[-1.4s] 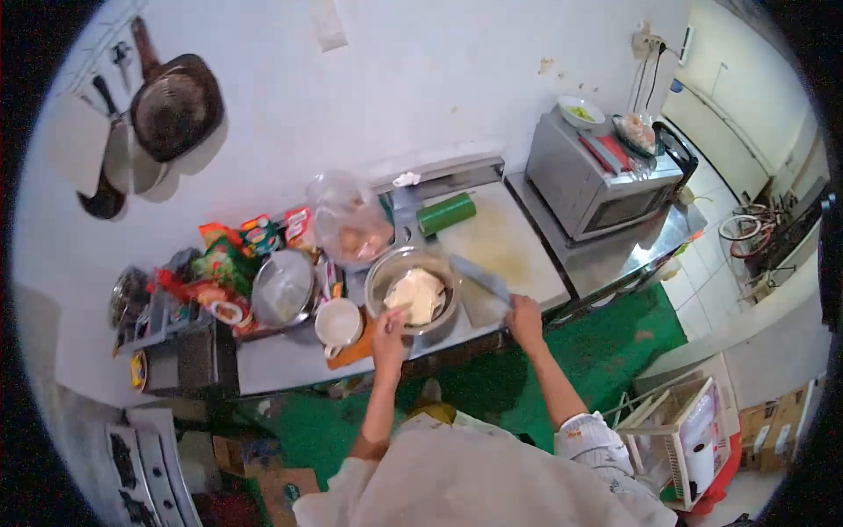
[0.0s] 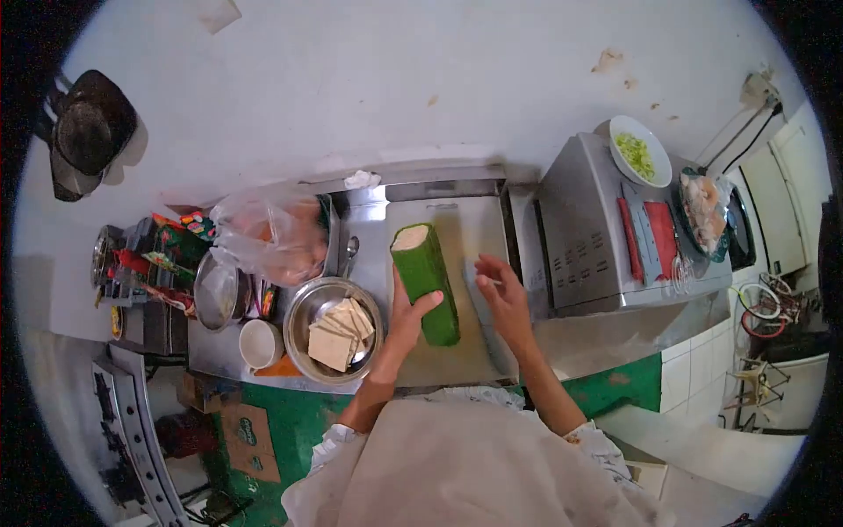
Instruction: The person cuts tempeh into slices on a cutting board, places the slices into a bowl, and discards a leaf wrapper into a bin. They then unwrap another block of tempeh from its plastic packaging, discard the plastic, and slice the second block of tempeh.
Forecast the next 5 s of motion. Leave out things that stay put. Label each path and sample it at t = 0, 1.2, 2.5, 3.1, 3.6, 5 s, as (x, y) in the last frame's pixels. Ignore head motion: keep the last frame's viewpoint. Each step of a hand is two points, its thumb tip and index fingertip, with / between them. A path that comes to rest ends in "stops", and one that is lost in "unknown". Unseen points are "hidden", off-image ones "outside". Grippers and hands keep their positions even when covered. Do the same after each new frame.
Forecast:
white tempeh block: (425, 283) (419, 307) (403, 296) (414, 297) (400, 307) (385, 342)
green banana leaf wrapper: (427, 286) (419, 310) (403, 296) (435, 285) (461, 284) (401, 279)
left hand: (437, 287)/(417, 251) (396, 279)/(432, 277) (375, 275)/(409, 267) (380, 271)/(416, 263) (378, 281)/(410, 275) (364, 304)/(424, 306)
right hand: (476, 275)/(479, 254) (447, 298)/(452, 293) (429, 298)/(438, 274) (461, 277)/(457, 275) (508, 260)/(504, 260) (427, 290)/(418, 274)

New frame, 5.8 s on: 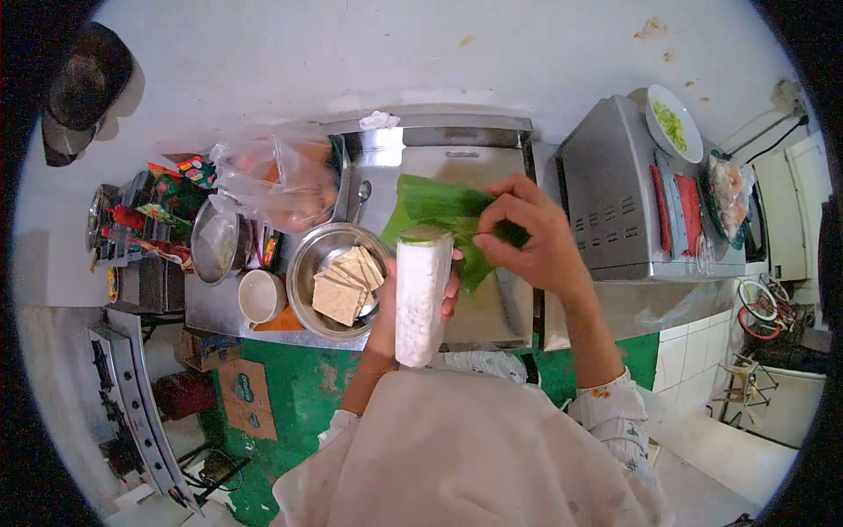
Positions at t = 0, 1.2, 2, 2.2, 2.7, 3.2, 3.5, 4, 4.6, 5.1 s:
white tempeh block: (421, 296) (388, 308) (429, 280) (445, 274) (434, 259) (434, 245) (435, 236) (435, 236) (435, 236) hidden
green banana leaf wrapper: (448, 221) (450, 184) (458, 197) (477, 176) (515, 188) (513, 272) (467, 365) outside outside outside
left hand: (381, 251)/(458, 254) (349, 283)/(377, 268) (417, 247)/(421, 245) (456, 243)/(435, 240) (451, 240)/(417, 227) (494, 265)/(502, 257) (492, 342)/(506, 341) outside outside outside
right hand: (482, 237)/(492, 225) (492, 162)/(489, 163) (493, 184)/(498, 184) (503, 162)/(509, 160) (545, 185)/(554, 178) (576, 297)/(585, 296) (539, 402)/(546, 404) outside outside outside

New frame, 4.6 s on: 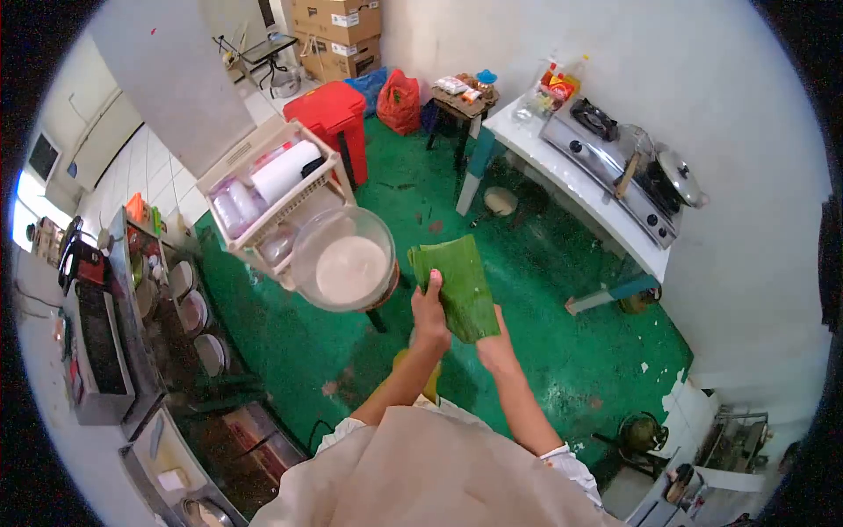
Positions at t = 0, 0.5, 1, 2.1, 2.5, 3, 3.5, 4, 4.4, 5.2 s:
green banana leaf wrapper: (457, 286) (465, 127) (435, 59) (312, 46) (298, 54) (301, 65) (300, 75) (322, 97) hidden hidden
left hand: (436, 264)/(440, 262) (455, 113)/(466, 124) (421, 48)/(411, 59) (312, 43)/(292, 44) (310, 39)/(293, 51) (314, 53)/(307, 65) (322, 50)/(320, 58) (335, 41)/(333, 49) (341, 44)/(340, 52) (383, 70)/(385, 77)
right hand: (468, 305)/(460, 297) (470, 126)/(488, 100) (434, 53)/(432, 52) (297, 40)/(297, 48) (295, 53)/(289, 57) (295, 65)/(290, 68) (293, 76)/(289, 78) (297, 87)/(299, 93) (312, 71)/(314, 70) (301, 80)/(301, 83)

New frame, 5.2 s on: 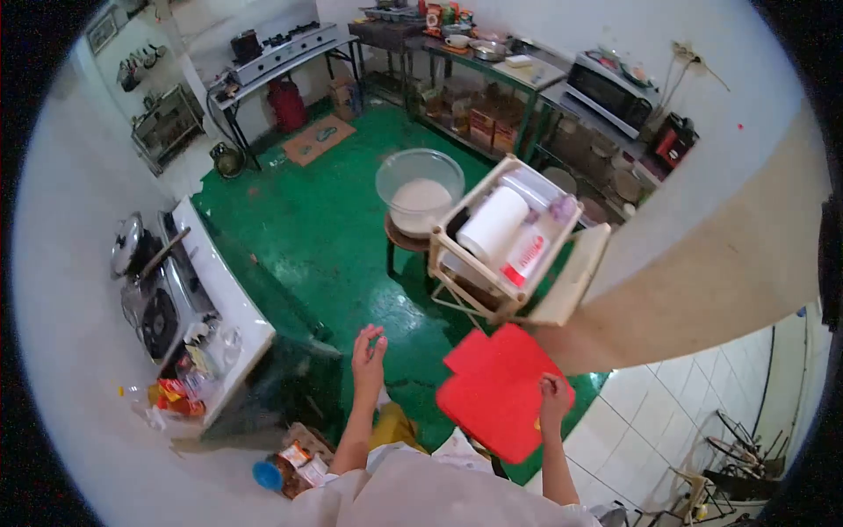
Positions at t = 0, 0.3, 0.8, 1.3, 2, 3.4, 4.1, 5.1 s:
white tempeh block: (519, 61) (519, 61) (519, 61) (519, 61) (519, 61) (525, 53) (532, 43) (530, 19)
left hand: (383, 338)/(381, 328) (305, 278)/(307, 271) (282, 198)/(285, 197) (293, 118)/(295, 120) (411, 52)/(414, 55) (526, 50)/(525, 53) (527, 39)/(535, 44) (525, 14)/(533, 17)
right hand: (546, 378)/(545, 374) (400, 310)/(398, 306) (364, 199)/(364, 198) (347, 111)/(347, 111) (450, 92)/(452, 92) (545, 80)/(548, 82) (543, 79)/(546, 78) (537, 19)/(539, 14)

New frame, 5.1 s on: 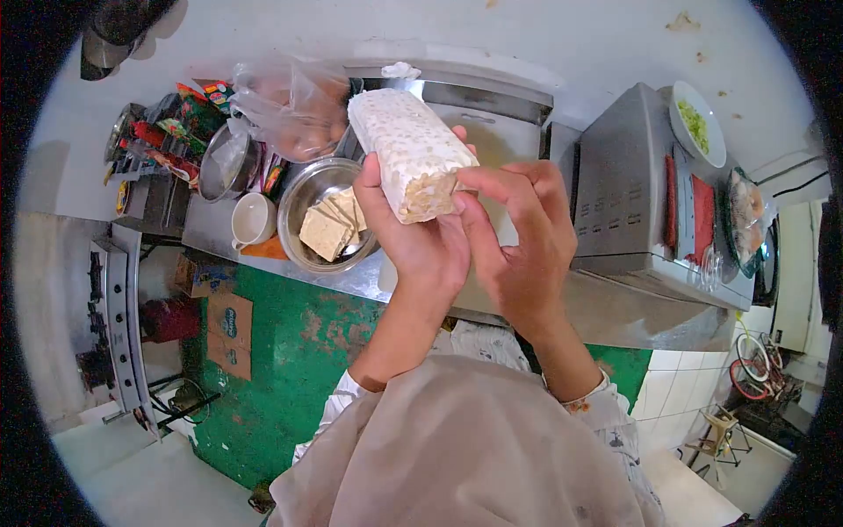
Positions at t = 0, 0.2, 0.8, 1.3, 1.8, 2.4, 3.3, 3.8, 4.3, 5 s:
white tempeh block: (410, 152) (404, 154) (400, 161) (411, 165) (431, 211) (437, 218) outside hidden hidden hidden
tiny leaf sliver: hidden hidden (450, 211) (495, 194) (527, 209) (524, 302) outside outside outside outside
left hand: (366, 157)/(412, 115) (364, 158)/(408, 113) (357, 166)/(396, 120) (367, 168)/(405, 127) (441, 225)/(410, 193) (446, 251)/(423, 203) outside outside outside outside
right hand: (468, 196)/(476, 173) (462, 197)/(470, 177) (467, 207)/(475, 197) (511, 187)/(517, 169) (539, 203)/(542, 189) (530, 301)/(544, 297) outside outside outside outside

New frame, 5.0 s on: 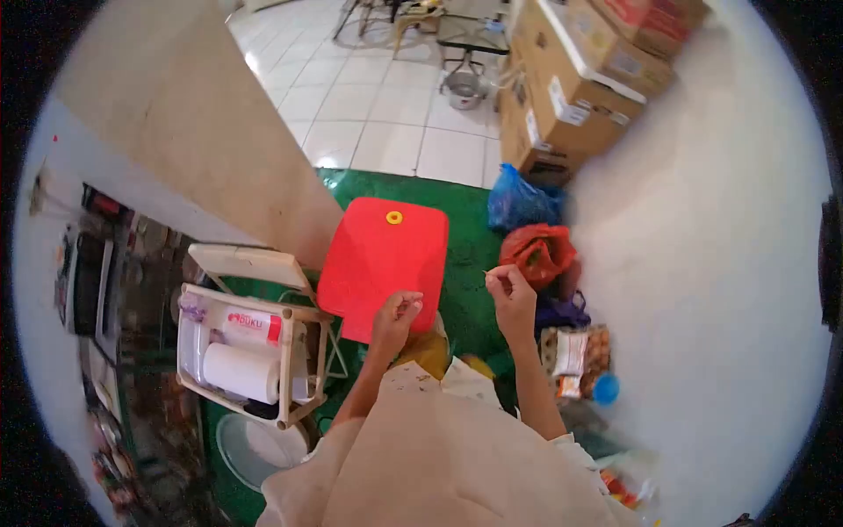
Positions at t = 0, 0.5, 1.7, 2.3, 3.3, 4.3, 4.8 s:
left hand: (418, 300)/(419, 293) (334, 260)/(333, 259) (412, 337)/(410, 338) (382, 338)/(376, 344) (407, 401)/(398, 405) (420, 467)/(415, 470) outside
right hand: (494, 273)/(495, 274) (413, 178)/(416, 178) (423, 164)/(424, 164) (430, 152)/(431, 153) (435, 171)/(431, 175) (334, 325)/(330, 328) (347, 480)/(345, 481)

